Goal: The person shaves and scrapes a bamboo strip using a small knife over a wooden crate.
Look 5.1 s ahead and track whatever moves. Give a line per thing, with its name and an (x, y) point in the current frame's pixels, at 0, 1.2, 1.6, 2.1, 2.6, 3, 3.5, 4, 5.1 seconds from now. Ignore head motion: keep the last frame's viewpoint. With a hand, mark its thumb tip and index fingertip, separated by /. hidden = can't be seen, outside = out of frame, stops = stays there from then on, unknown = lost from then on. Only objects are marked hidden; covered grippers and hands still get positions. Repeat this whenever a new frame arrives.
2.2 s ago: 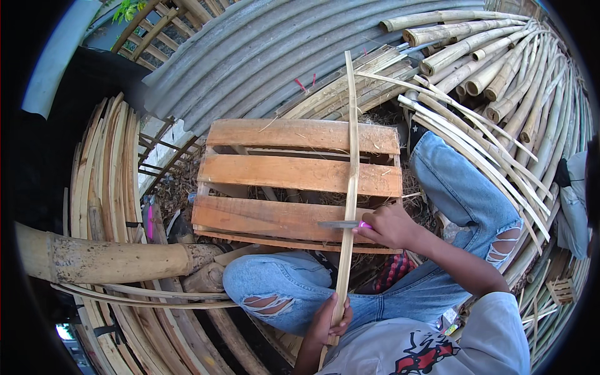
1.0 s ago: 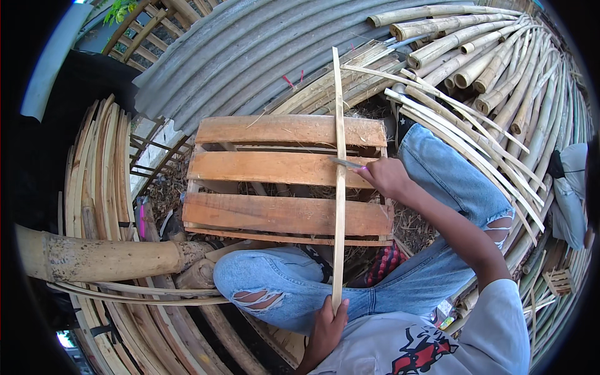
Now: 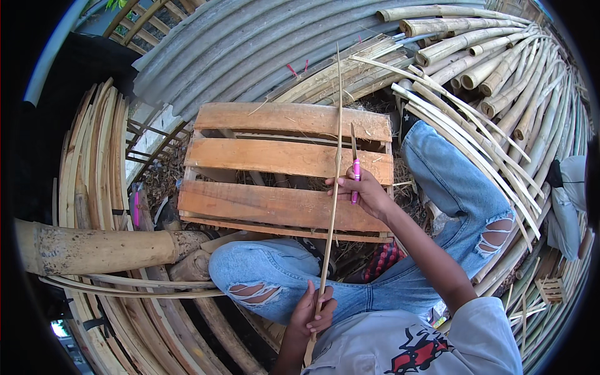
long flat bamboo strip: (336, 190) (339, 189) (334, 189) (325, 181) (326, 183) (329, 185) (333, 188) (343, 190) (331, 190)
small knife with pink handle: (356, 163) (378, 174) (366, 172) (355, 177) (347, 184) (341, 195) (349, 183) (341, 216) (347, 183)
left hand: (307, 281)/(322, 299) (343, 235)/(338, 238) (339, 233)/(335, 237) (336, 230)/(331, 233) (335, 235)/(329, 234) (335, 231)/(331, 233) (338, 240)/(332, 240) (342, 248)/(337, 247) (337, 248)/(329, 247)
right hand: (341, 177)/(350, 179) (360, 182)/(371, 188) (360, 180)/(368, 192) (352, 185)/(364, 197) (347, 189)/(360, 202) (344, 197)/(355, 207) (351, 188)/(370, 193) (343, 217)/(364, 215) (348, 191)/(369, 191)

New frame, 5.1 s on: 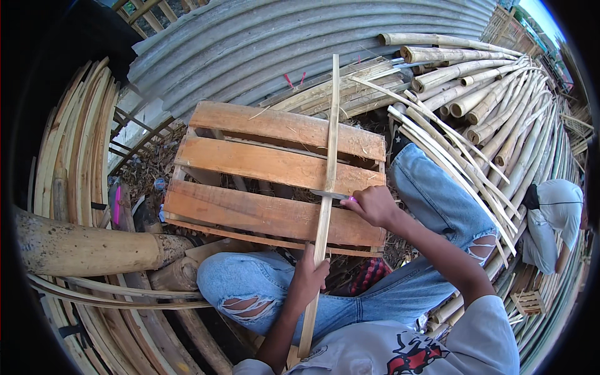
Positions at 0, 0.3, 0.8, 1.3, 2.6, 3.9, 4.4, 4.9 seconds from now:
small knife with pink handle: (341, 197) (341, 192) (324, 225) (333, 188) (339, 196) (332, 227) (330, 229) (332, 214)
left hand: (329, 261)/(321, 259) (324, 257)/(315, 254) (323, 257)/(313, 247) (325, 259)/(315, 251) (329, 257)/(324, 256) (333, 262)/(326, 260) (335, 262)/(328, 260) (330, 258)/(323, 255)
right hand: (343, 205)/(362, 206) (341, 199)/(359, 202) (325, 231)/(341, 229) (332, 193)/(349, 198) (340, 202)/(357, 208) (334, 227)/(353, 226) (331, 235)/(350, 231) (333, 220)/(351, 220)

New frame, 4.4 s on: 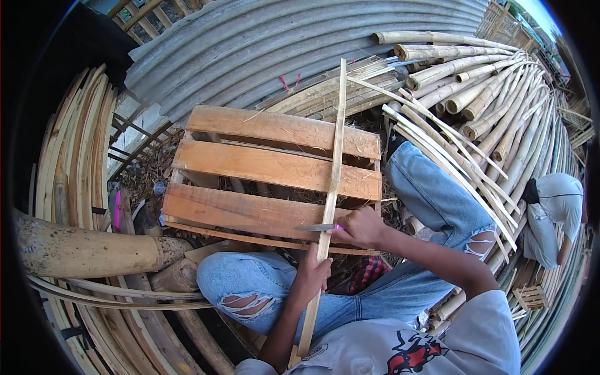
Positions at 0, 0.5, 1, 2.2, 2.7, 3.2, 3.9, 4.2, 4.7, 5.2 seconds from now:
long flat bamboo strip: (330, 204) (325, 202) (316, 203) (327, 202) (326, 200) (325, 202) (330, 202) (331, 202) (329, 205) (307, 204)
small knife with pink handle: (328, 227) (330, 212) (327, 201) (354, 149) (339, 182) (327, 230) (332, 210) (322, 232) (322, 218) (368, 164)
left hand: (333, 260)/(326, 258) (328, 256)/(322, 253) (322, 252)/(318, 249) (326, 259)/(325, 249) (325, 254)/(313, 242) (322, 256)/(313, 247) (326, 258)/(316, 248) (326, 258)/(317, 248) (324, 250)/(315, 243) (313, 264)/(305, 264)
right hand: (329, 233)/(349, 229) (331, 218)/(349, 218) (330, 207)/(343, 208) (363, 153)/(372, 158) (348, 195)/(358, 195) (336, 233)/(351, 235) (342, 217)/(351, 218) (331, 236)/(343, 235) (337, 215)/(348, 214) (365, 176)/(374, 188)

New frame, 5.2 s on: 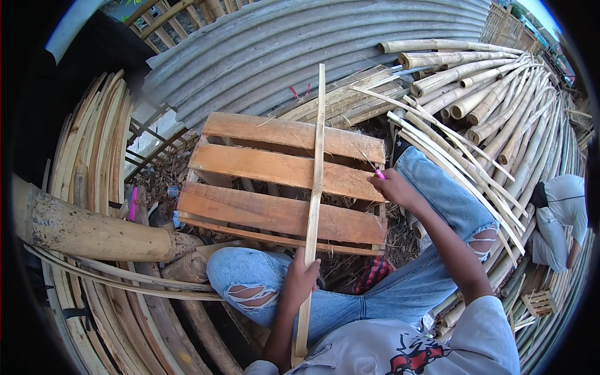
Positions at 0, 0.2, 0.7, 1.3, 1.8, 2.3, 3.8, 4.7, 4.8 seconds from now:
long flat bamboo strip: (315, 204) (317, 206) (324, 185) (322, 131) (291, 128) (299, 134) (288, 137) (305, 144) (310, 136)
small knife with pink handle: (374, 168) (338, 195) (340, 185) (327, 155) (291, 175) (330, 91) (296, 160) (341, 81) (359, 90)
left hand: (320, 261)/(312, 261) (322, 262)/(315, 262) (313, 234)/(320, 242) (325, 181)/(316, 185) (297, 185)/(290, 179) (301, 183)/(298, 192) (307, 193)/(294, 190) (319, 202)/(309, 197) (319, 199)/(309, 195)
right hand: (370, 179)/(380, 191) (327, 207)/(328, 217) (325, 201)/(328, 208) (334, 168)/(347, 168) (303, 179)/(318, 179) (328, 100)/(341, 109) (309, 172)/(321, 170) (349, 90)/(358, 97) (356, 95)/(361, 101)

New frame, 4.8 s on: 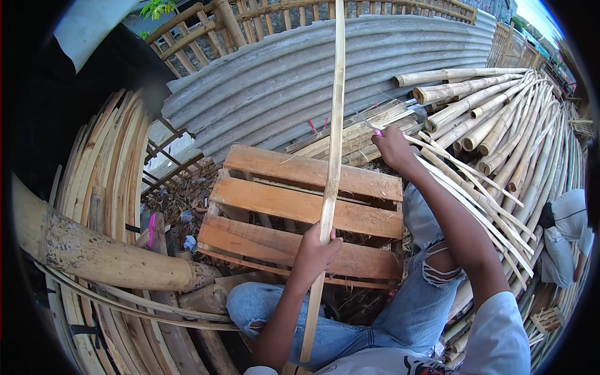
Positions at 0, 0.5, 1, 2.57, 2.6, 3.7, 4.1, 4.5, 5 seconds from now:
long flat bamboo strip: (333, 180) (302, 182) (304, 180) (299, 185) (299, 183) (307, 189) (308, 192) (332, 197) (337, 228)
small knife with pink handle: (377, 132) (330, 169) (306, 221) (304, 224) (304, 222) (308, 197) (320, 164) (343, 176) (343, 213)
left hand: (341, 240)/(331, 237) (321, 225)/(311, 232) (322, 231)/(314, 229) (318, 239)/(312, 234) (317, 239)/(310, 234) (322, 236)/(315, 232) (322, 232)/(317, 228) (279, 206)/(291, 200) (263, 210)/(297, 186)
right hand: (375, 138)/(379, 143) (339, 178)/(352, 184) (319, 224)/(331, 225) (326, 206)/(335, 205) (325, 204)/(335, 204) (325, 200)/(334, 200) (317, 176)/(328, 185) (328, 185)/(327, 192) (340, 225)/(345, 229)

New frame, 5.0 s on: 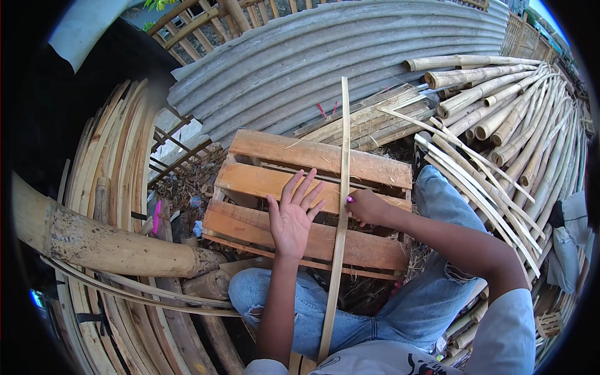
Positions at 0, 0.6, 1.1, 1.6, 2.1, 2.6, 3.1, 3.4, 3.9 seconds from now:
small knife with pink handle: (350, 199) (298, 211) (299, 200) (304, 214) (304, 206) (298, 215) (311, 156) (324, 152) (298, 209)
left hand: (265, 194)/(302, 171) (271, 201)/(297, 176) (267, 199)/(312, 178) (268, 200)/(302, 172) (275, 194)/(310, 171) (279, 199)/(309, 176) (284, 195)/(303, 177) (275, 194)/(292, 177) (277, 196)/(300, 181)
right hand: (347, 211)/(352, 216) (301, 225)/(277, 198) (304, 219)/(279, 201) (311, 222)/(286, 205) (307, 220)/(287, 206) (310, 224)/(288, 203) (321, 161)/(306, 139) (327, 173)/(310, 145) (298, 226)/(283, 217)

